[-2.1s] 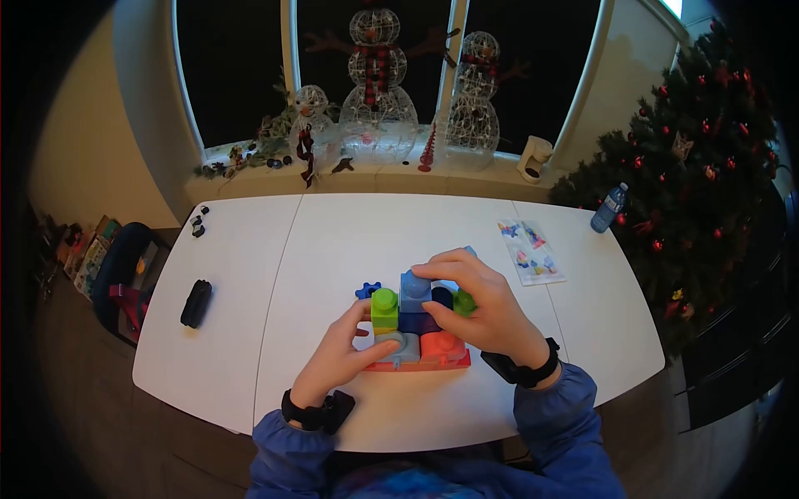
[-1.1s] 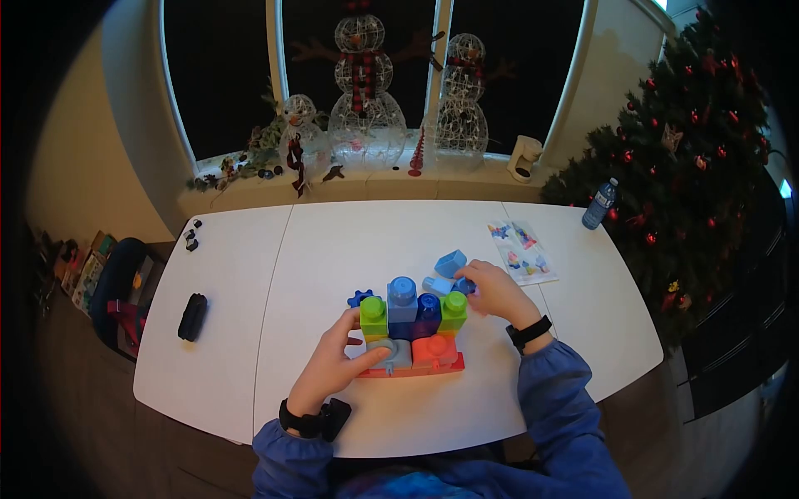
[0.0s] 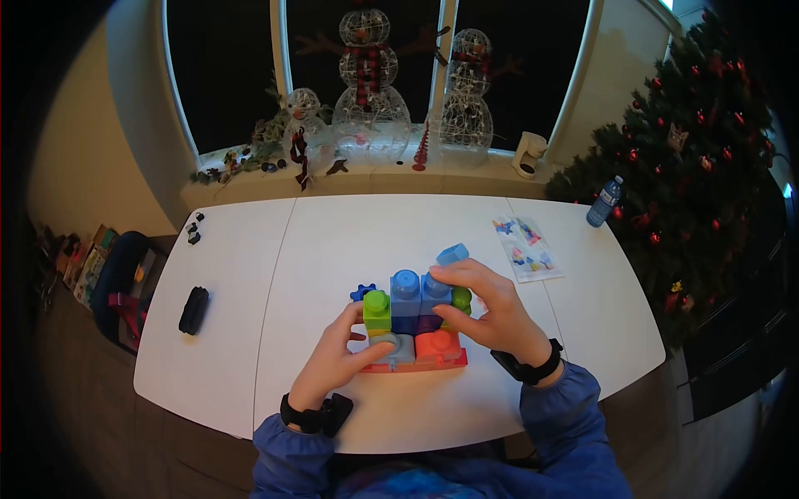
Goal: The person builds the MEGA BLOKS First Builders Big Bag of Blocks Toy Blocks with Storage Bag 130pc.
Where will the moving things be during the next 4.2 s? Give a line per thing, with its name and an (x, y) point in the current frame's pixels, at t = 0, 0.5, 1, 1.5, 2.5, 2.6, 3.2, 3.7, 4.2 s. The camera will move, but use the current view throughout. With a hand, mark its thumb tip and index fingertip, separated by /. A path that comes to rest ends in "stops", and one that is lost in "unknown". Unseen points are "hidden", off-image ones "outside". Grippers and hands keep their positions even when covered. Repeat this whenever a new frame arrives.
wide curved light blue block: (452, 254) (452, 254) (455, 250) (443, 230) (417, 279) stops
tall light blue block: hidden hidden hidden hidden hidden hidden hidden (436, 228) (430, 244)
right hand: (438, 310)/(431, 271) (457, 267)/(464, 231) (452, 261)/(459, 232) (461, 245)/(457, 203) (430, 281)/(413, 248) (449, 253)/(431, 228) (448, 283)/(435, 264) (437, 258)/(449, 187) (426, 279)/(436, 214)

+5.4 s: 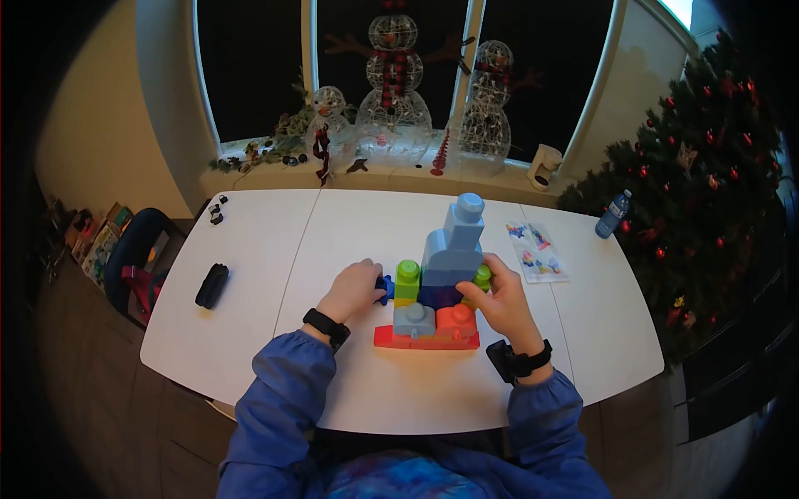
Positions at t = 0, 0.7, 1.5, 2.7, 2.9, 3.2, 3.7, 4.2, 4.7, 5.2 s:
dark blue gear: (385, 289) (406, 351) (414, 340) (417, 331) stops
pink gear: hidden hidden hidden (502, 293) (512, 294) (468, 342) (457, 337) (456, 329) stops
left hand: (381, 293)/(376, 278) (408, 377)/(406, 350) (411, 360)/(391, 298) (431, 312)/(438, 286) (430, 312)/(438, 287) (430, 312)/(439, 287) (429, 312)/(437, 285) (427, 308)/(437, 282) (431, 292)/(430, 255) (439, 279)/(431, 256)
right hand: (457, 285)/(463, 261) (456, 286)/(464, 261) (457, 286)/(463, 259) (505, 294)/(512, 288) (510, 305)/(523, 296) (468, 359)/(481, 350) (458, 355)/(468, 351) (457, 343)/(468, 345) (476, 291)/(487, 250) (462, 269)/(470, 247)

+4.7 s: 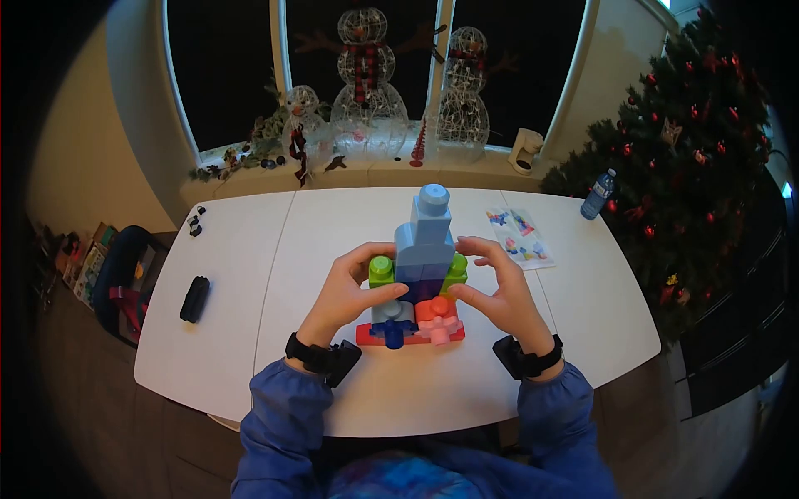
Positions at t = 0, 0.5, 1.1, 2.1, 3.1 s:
small blue block: (408, 273) (407, 269) (408, 264) (403, 225) (403, 225)
small blue block: (436, 271) (432, 269) (433, 263) (426, 225) (426, 225)
wide curved light blue block: (423, 249) (422, 246) (422, 239) (415, 203) (415, 203)
tall light blue block: (431, 215) (428, 212) (427, 205) (420, 171) (420, 171)
dark blue gear: (393, 331) (393, 332) (393, 325) (389, 285) (389, 285)
pink gear: (438, 328) (438, 329) (437, 322) (431, 284) (431, 284)
multicolored block structure with red base: (416, 304) (414, 305) (413, 299) (409, 261) (409, 261)
left hand: (404, 291)/(401, 252) (411, 277)/(402, 253) (382, 295)/(377, 269) (304, 293)/(299, 268) (152, 359)/(158, 357)
right hand: (451, 287)/(461, 243) (434, 265)/(442, 241) (454, 288)/(455, 258) (526, 284)/(528, 258) (669, 331)/(663, 331)

